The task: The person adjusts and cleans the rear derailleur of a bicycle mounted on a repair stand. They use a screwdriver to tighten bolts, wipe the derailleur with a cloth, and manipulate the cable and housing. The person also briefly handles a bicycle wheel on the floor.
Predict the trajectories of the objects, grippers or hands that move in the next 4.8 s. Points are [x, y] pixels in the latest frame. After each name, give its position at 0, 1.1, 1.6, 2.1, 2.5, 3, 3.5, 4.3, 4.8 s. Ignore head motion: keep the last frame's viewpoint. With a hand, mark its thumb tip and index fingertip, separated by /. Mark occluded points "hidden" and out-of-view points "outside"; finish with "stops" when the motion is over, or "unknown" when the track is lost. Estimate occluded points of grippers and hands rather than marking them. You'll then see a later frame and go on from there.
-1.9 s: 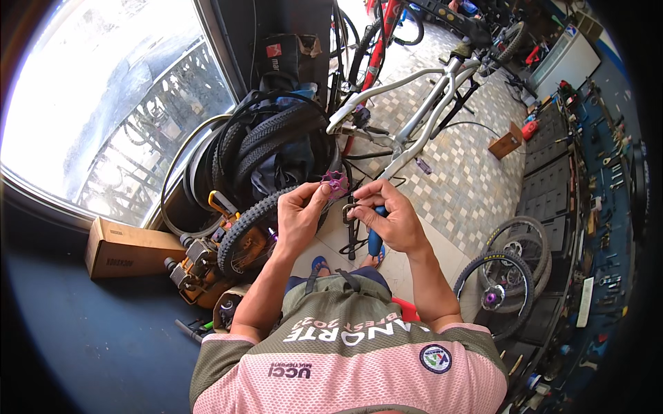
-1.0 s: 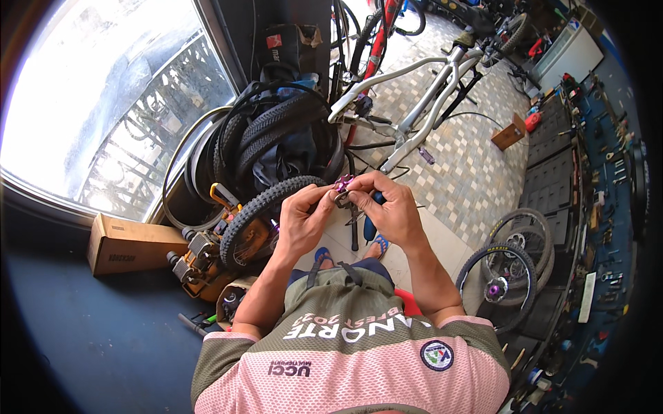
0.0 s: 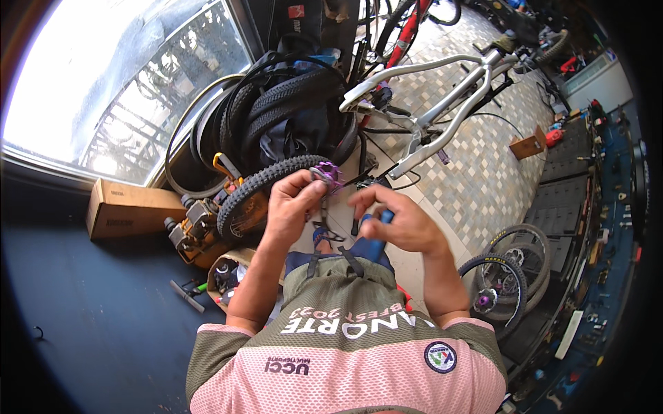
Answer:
blue T-handle hex key: [379, 230] [306, 87] [314, 111] [316, 118] [324, 128] [329, 130] stops
purple jockey wheel: [327, 176] [375, 185] [372, 180] [370, 180] [376, 182] [382, 184] stops
dark metal derailleur cage plate: [322, 209] [350, 192] [350, 187] [350, 187] [354, 186] [357, 190] [363, 183] stops
black rear derailleur: [380, 97] [380, 97] [380, 97] [380, 97] [380, 97] [354, 168] [358, 171] [360, 176] [368, 182]
left hand: [319, 183]/[321, 186] [363, 173]/[355, 179] [362, 170]/[353, 177] [358, 171]/[351, 177] [364, 173]/[354, 178] [369, 177]/[367, 181] [367, 188]/[367, 183] [363, 184]/[364, 178] [365, 185]/[364, 178]
right hand: [359, 233]/[354, 204] [303, 81]/[292, 82] [319, 113]/[305, 113] [324, 120]/[309, 120] [333, 124]/[320, 122] [340, 129]/[327, 126] [343, 126]/[334, 125] [338, 129]/[328, 127] [337, 131]/[323, 130]

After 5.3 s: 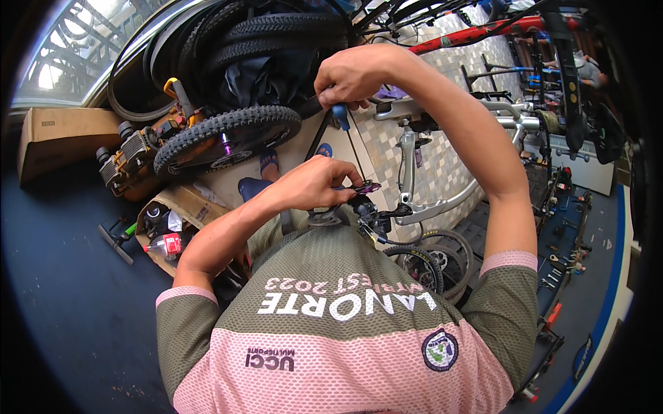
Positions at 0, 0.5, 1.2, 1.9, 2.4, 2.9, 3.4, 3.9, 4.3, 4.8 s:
blue T-handle hex key: [341, 116] [341, 114] [340, 114] [344, 113] [345, 116] [359, 113] [364, 116] [346, 116] [356, 113] [361, 114]
left hand: [352, 196]/[357, 185] [350, 195]/[355, 186] [348, 194]/[354, 187] [351, 191]/[357, 185] [341, 163]/[346, 167] [343, 174]/[343, 187] [341, 184]/[343, 198] [337, 188]/[332, 205] [335, 189]/[332, 201] [336, 196]/[333, 205]
right hand: [339, 109]/[329, 105] [353, 117]/[339, 106] [347, 116]/[339, 105] [355, 119]/[342, 110] [352, 121]/[346, 111] [346, 111]/[344, 117] [342, 122]/[333, 108] [354, 125]/[346, 111] [350, 117]/[344, 111] [337, 123]/[329, 108]

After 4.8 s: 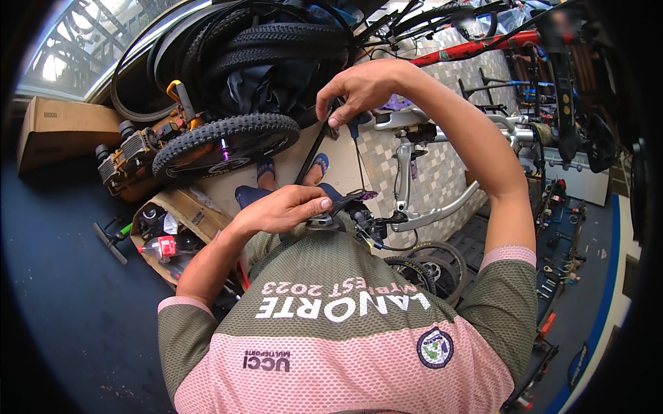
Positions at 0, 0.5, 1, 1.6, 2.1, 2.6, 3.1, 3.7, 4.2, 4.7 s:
blue T-handle hex key: [356, 122] [338, 123] [340, 124] [329, 122] [319, 122] [316, 120] [360, 82] [350, 254] [329, 261] [324, 272]
purple jockey wheel: [365, 196] [363, 197] [364, 198] [365, 197] [365, 198] [362, 197] [333, 180] hidden hidden [362, 188]
dark metal derailleur cage plate: [346, 200] [343, 202] [338, 199] [338, 201] [341, 198] [337, 196] [302, 182] hidden hidden hidden
black rear derailleur: [368, 221] [366, 224] [368, 224] [369, 223] [368, 224] [366, 223] [333, 201] [359, 210] stops
left hand: [330, 200]/[327, 210] [339, 224]/[311, 222] [337, 218]/[306, 221] [338, 216]/[306, 218] [338, 215]/[307, 218] [333, 209]/[307, 213] [274, 178]/[286, 186] [347, 226]/[357, 216] [344, 240]/[355, 228] [313, 202]/[320, 216]
right hand: [334, 130]/[327, 116] [350, 130]/[338, 117] [323, 131]/[326, 120] [340, 137]/[326, 120] [329, 137]/[334, 119] [326, 148]/[325, 125] [352, 102]/[344, 73] [340, 250]/[358, 245] [331, 256]/[345, 256] [318, 267]/[321, 260]

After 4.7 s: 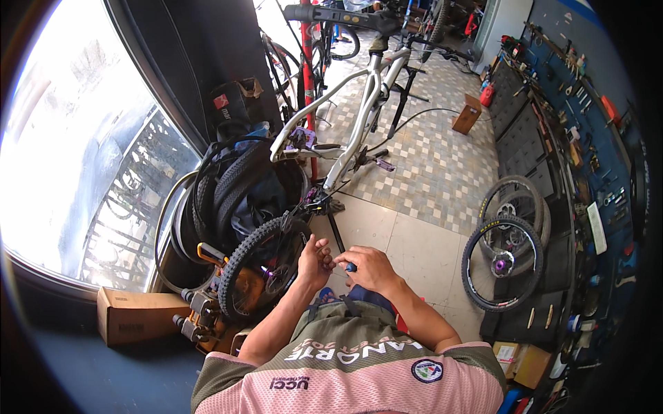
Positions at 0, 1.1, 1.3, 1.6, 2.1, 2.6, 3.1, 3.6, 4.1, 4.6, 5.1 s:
blue T-handle hex key: [350, 267] [334, 247] [333, 249] [335, 250] [329, 237] [318, 230] [316, 231] [314, 227] [315, 227] [310, 224] [309, 225]
purple jockey wheel: hidden [280, 237] [279, 235] [276, 235] [288, 226] stops
left hand: [312, 235]/[326, 240] [279, 243]/[277, 242] [278, 242]/[277, 242] [275, 242]/[273, 242] [283, 235]/[287, 234] [280, 228]/[281, 222] [283, 228]/[289, 209] [283, 219]/[289, 210] [285, 221]/[293, 209] [284, 221]/[290, 211] [289, 230]/[284, 224]
right hand: [342, 267]/[339, 260] [319, 248]/[317, 244] [318, 249]/[316, 246] [320, 249]/[318, 246] [309, 237]/[308, 236] [299, 229]/[296, 226] [300, 224]/[298, 221] [294, 226]/[295, 224] [294, 225]/[296, 222] [291, 224]/[296, 225] [293, 223]/[295, 228]

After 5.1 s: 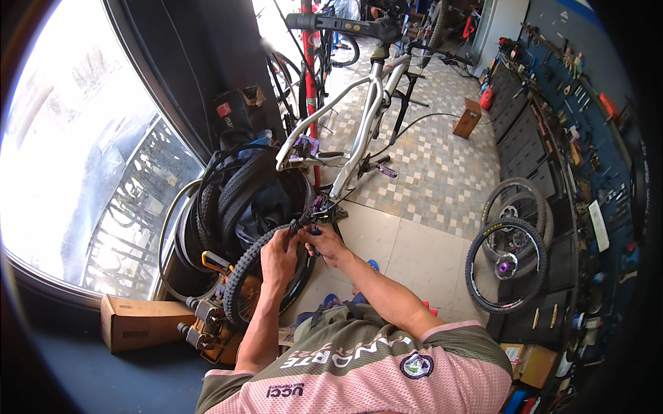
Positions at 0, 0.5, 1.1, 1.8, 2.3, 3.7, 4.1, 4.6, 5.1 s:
blue T-handle hex key: [315, 232] [317, 232] [370, 248] [358, 249] [358, 241] [350, 253] stops
right hand: [299, 231]/[301, 235] [300, 232]/[302, 236] [365, 258]/[367, 239] [354, 258]/[358, 237] [353, 251]/[358, 230] [350, 252]/[356, 233] [349, 258]/[354, 239] [348, 267]/[353, 241] [350, 266]/[352, 244]

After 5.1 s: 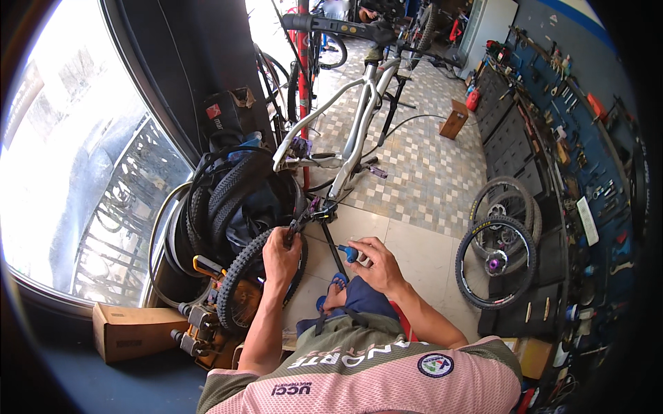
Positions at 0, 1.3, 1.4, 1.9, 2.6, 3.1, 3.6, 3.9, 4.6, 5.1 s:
blue T-handle hex key: [350, 253] [387, 239] [386, 238] [384, 236] [385, 232] [401, 224] [352, 223] stops
purple jockey wheel: [314, 204] [342, 200] [342, 199] stops
purple jockey wheel: [289, 237] [330, 226] [330, 225] [329, 219] [328, 220] [331, 215] [330, 215] [334, 215] hidden hidden
black rear derailleur: [321, 212] [353, 206] [353, 205] [353, 200] stops
left hand: [297, 236]/[289, 234] [335, 228]/[326, 226] [335, 226]/[326, 224] [334, 222]/[325, 218] [333, 222]/[325, 219] [320, 209]/[322, 209] [324, 193]/[333, 199] [328, 196]/[337, 200] [332, 201]/[337, 197] [328, 201]/[335, 198]
right hand: [349, 265]/[350, 243] [386, 239]/[391, 220] [390, 233]/[392, 218] [388, 229]/[383, 226] [388, 224]/[381, 228] [393, 225]/[391, 220] [348, 231]/[352, 216] [347, 229]/[349, 214] [339, 224]/[344, 226] [341, 227]/[347, 225]

